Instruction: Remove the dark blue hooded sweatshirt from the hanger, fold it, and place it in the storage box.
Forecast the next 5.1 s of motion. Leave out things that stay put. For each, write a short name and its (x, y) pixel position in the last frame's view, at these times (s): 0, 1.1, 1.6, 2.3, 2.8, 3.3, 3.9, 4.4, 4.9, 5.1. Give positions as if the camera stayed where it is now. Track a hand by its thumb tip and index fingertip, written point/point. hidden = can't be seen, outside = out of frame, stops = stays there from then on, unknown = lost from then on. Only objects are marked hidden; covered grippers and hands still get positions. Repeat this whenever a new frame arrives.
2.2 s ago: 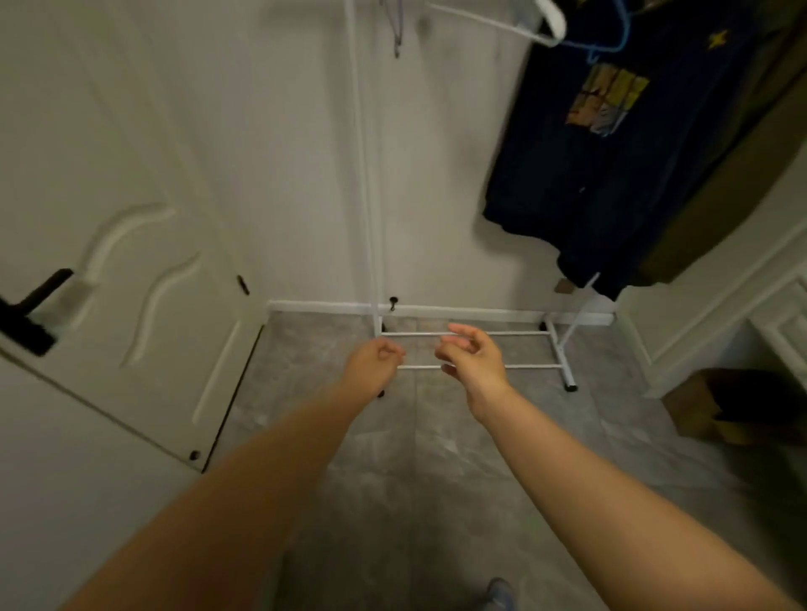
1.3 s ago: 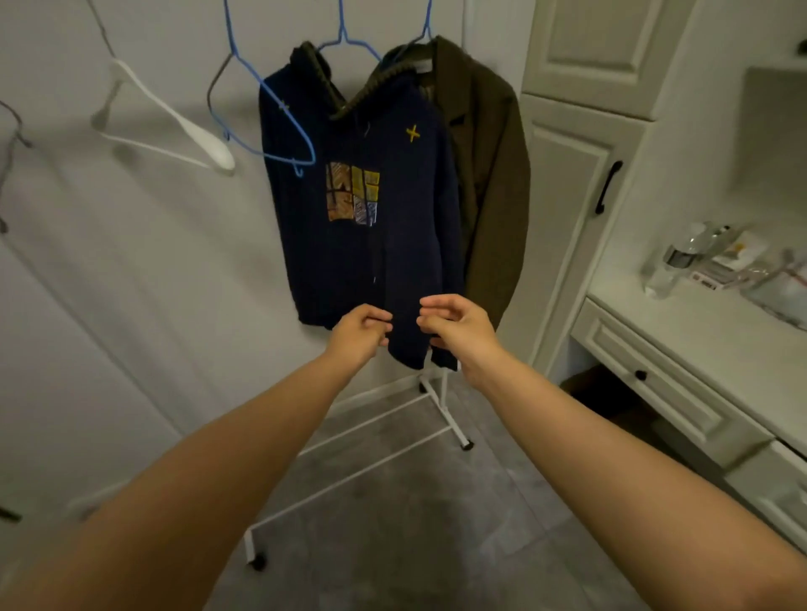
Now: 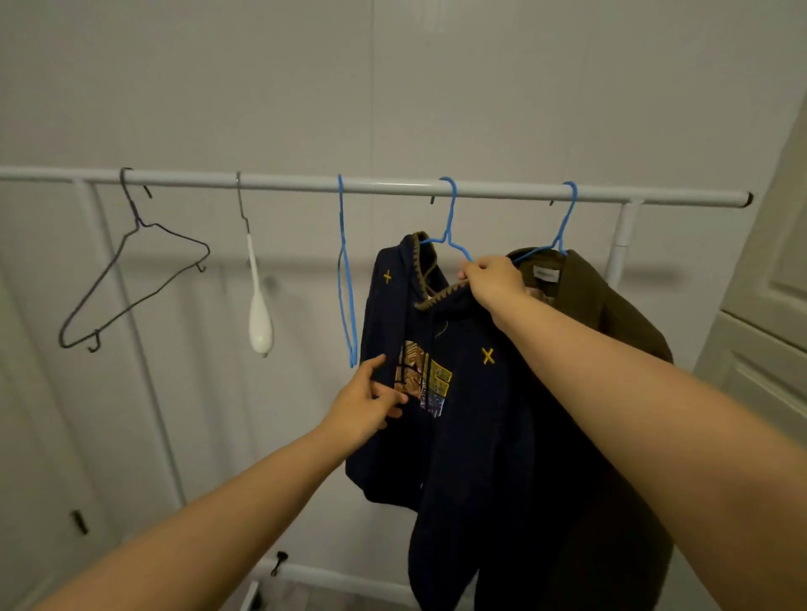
dark blue hooded sweatshirt: (441, 409) (503, 546) (426, 544) (345, 508) (337, 514) (316, 524) (314, 514) (295, 509) (272, 515) (284, 518)
blue wire hanger: (448, 256) (509, 385) (458, 376) (383, 358) (373, 346) (421, 387) (474, 351) (535, 310) (490, 260) (468, 263)
left hand: (397, 392)/(385, 354) (407, 393)/(407, 393) (399, 379)/(381, 377) (318, 347)/(293, 349) (303, 339)/(286, 342) (350, 370)/(327, 373) (289, 343)/(280, 374) (280, 349)/(266, 376) (279, 368)/(258, 392) (281, 375)/(260, 400)
right hand: (464, 262)/(456, 283) (556, 385)/(585, 430) (535, 417)/(520, 418) (520, 481)/(508, 456) (515, 464)/(510, 460) (471, 361)/(459, 362) (538, 319)/(523, 334) (605, 286)/(579, 271) (542, 260)/(522, 233) (511, 260)/(499, 238)

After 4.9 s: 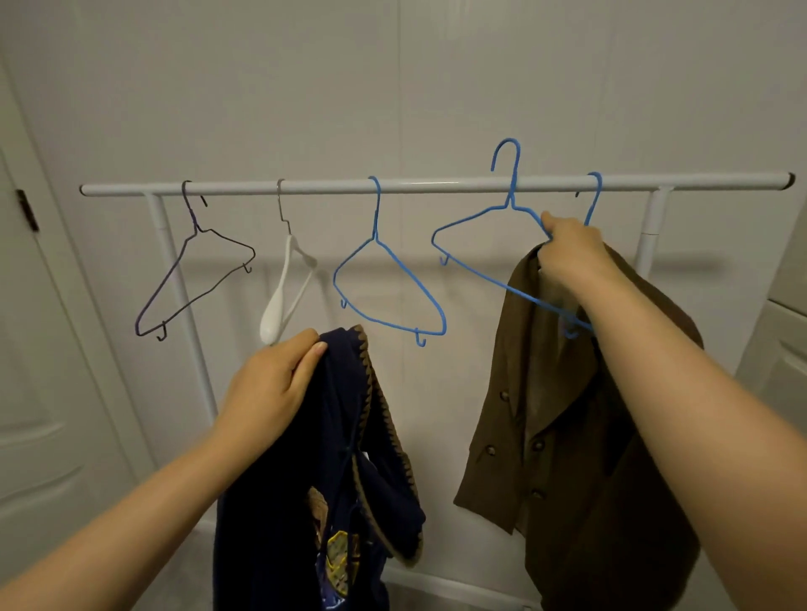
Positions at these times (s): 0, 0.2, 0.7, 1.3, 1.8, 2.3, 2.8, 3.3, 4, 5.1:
dark blue hooded sweatshirt: (315, 485) (325, 489) (361, 504) (421, 521) outside outside hidden hidden hidden hidden
blue wire hanger: (514, 252) (493, 256) (471, 282) (471, 282) (471, 282) hidden hidden hidden hidden hidden
left hand: (321, 346)/(304, 368) (322, 352)/(305, 374) (359, 354)/(345, 376) (433, 378)/(421, 393) (530, 466)/(514, 489) unknown
right hand: (564, 249)/(545, 225) (534, 250)/(522, 230) (493, 276)/(480, 236) (459, 522)/(488, 510) outside unknown

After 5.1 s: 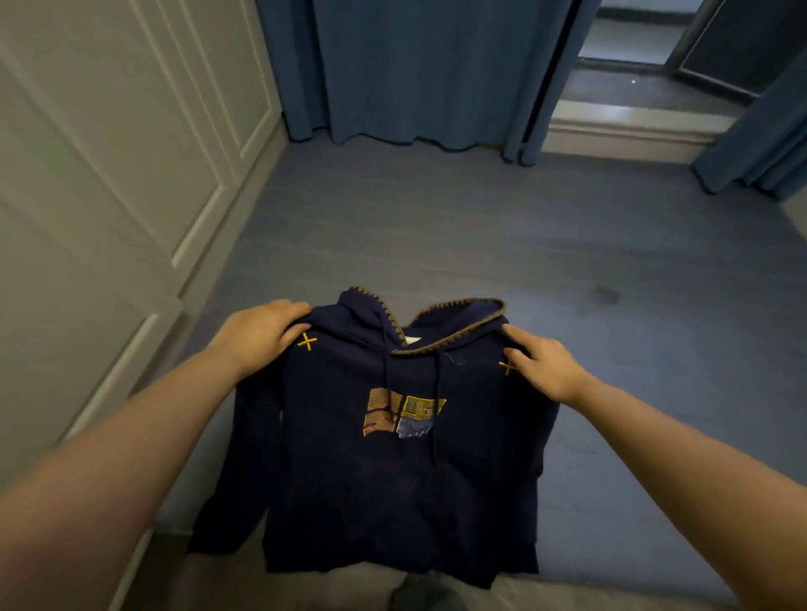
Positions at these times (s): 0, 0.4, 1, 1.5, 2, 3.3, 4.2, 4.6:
dark blue hooded sweatshirt: (397, 441) (394, 425) (402, 432) (392, 410) (392, 410) (358, 383) (372, 378) (390, 391)
left hand: (311, 324)/(308, 317) (335, 311)/(334, 305) (345, 315)/(344, 317) (391, 363)/(388, 336) (380, 391)/(383, 375) (194, 396)/(187, 401) (260, 332)/(273, 325) (283, 335)/(294, 333)
right hand: (508, 350)/(501, 326) (482, 333)/(475, 319) (468, 332)/(470, 338) (425, 359)/(439, 338) (419, 407)/(433, 384) (230, 359)/(239, 343) (316, 323)/(308, 322) (367, 368)/(357, 364)

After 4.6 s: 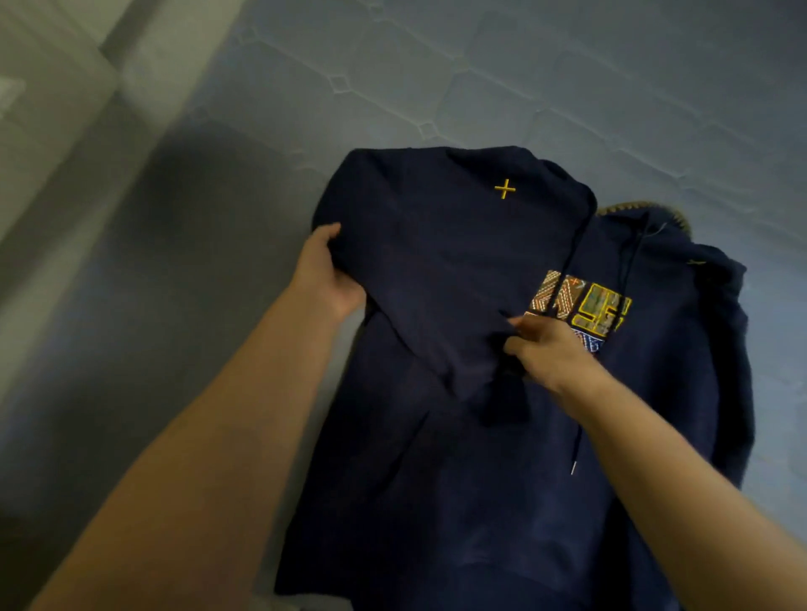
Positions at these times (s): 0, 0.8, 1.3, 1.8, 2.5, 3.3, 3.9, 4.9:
dark blue hooded sweatshirt: (517, 384) (525, 399) (518, 405) (493, 382) (536, 386) (548, 382) (639, 437) (752, 506)
left hand: (350, 226)/(369, 223) (421, 315)/(399, 304) (530, 391)/(538, 384) (695, 462)/(711, 459) (732, 514)/(696, 462) (714, 474)/(688, 468) outside outside
right hand: (504, 349)/(491, 336) (591, 389)/(604, 363) (637, 431)/(641, 405) (655, 486)/(631, 477) outside outside outside outside

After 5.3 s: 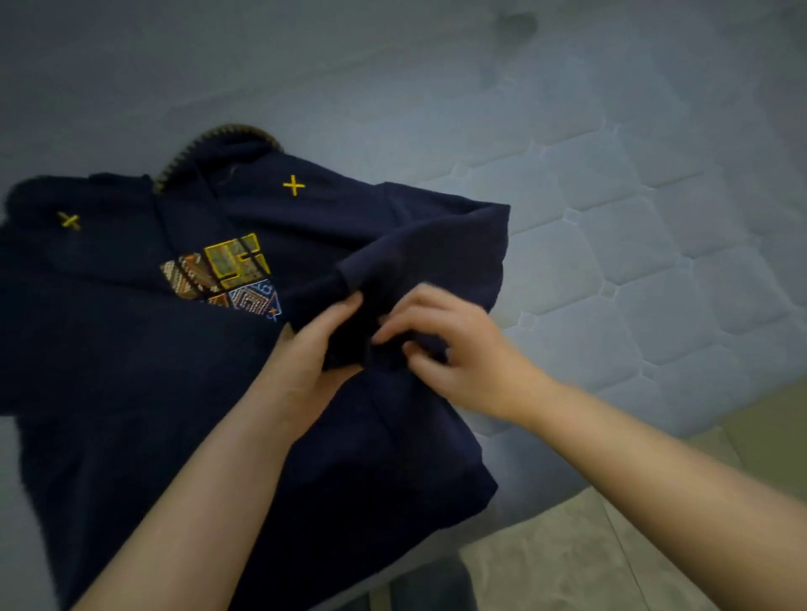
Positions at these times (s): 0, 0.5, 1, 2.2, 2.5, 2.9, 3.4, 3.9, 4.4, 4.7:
dark blue hooded sweatshirt: (240, 372) (216, 385) (224, 377) (233, 371) (233, 371) (233, 371) (232, 354) (202, 304) (236, 328) (244, 329)
left hand: (360, 291)/(368, 283) (173, 359)/(180, 339) (136, 375)/(95, 369) (349, 478)/(347, 481) (317, 461)/(318, 468) (68, 217)/(66, 210) (44, 180)/(93, 239) (19, 163)/(35, 156) (45, 144)/(96, 177) (105, 161)/(113, 165)
right hand: (415, 347)/(381, 327) (403, 253)/(398, 245) (350, 222)/(347, 167) (403, 458)/(400, 407) (393, 456)/(397, 421) (251, 195)/(265, 149) (234, 148)/(238, 219) (209, 113)/(189, 108) (260, 106)/(248, 147) (221, 128)/(215, 137)

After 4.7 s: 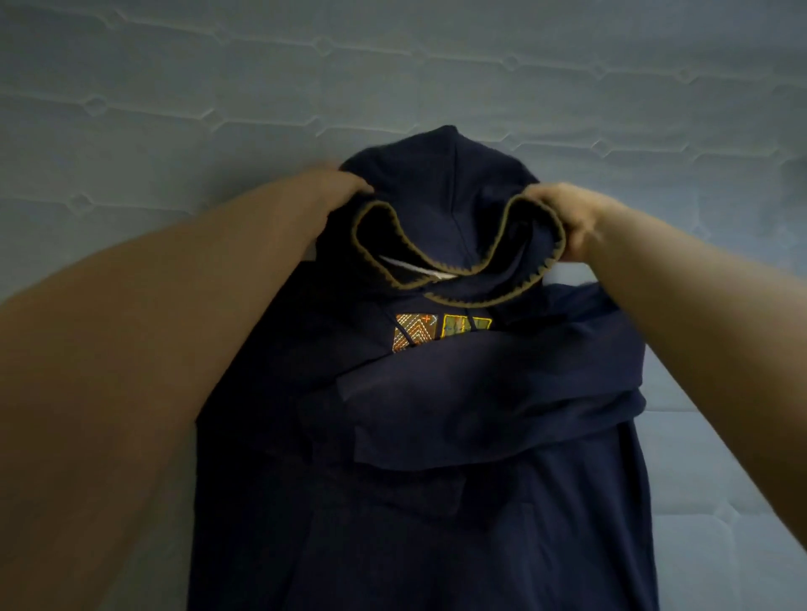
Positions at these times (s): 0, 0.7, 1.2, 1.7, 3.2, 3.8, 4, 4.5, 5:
dark blue hooded sweatshirt: (429, 403) (422, 491) (423, 482) (429, 467) (428, 598) outside (430, 604) (432, 491) (432, 491)
left hand: (373, 190)/(367, 188) (336, 453)/(332, 451) (324, 298)/(322, 299) (324, 255)/(279, 264) outside outside/(281, 544) (246, 565)/(245, 518) (284, 415)/(274, 364) (310, 435)/(278, 392)
right hand: (509, 204)/(500, 213) (565, 422)/(553, 418) (543, 307)/(533, 328) (539, 270)/(574, 269) outside (619, 573)/(588, 492) (596, 551)/(567, 485) (598, 412)/(607, 348) (609, 424)/(639, 382)

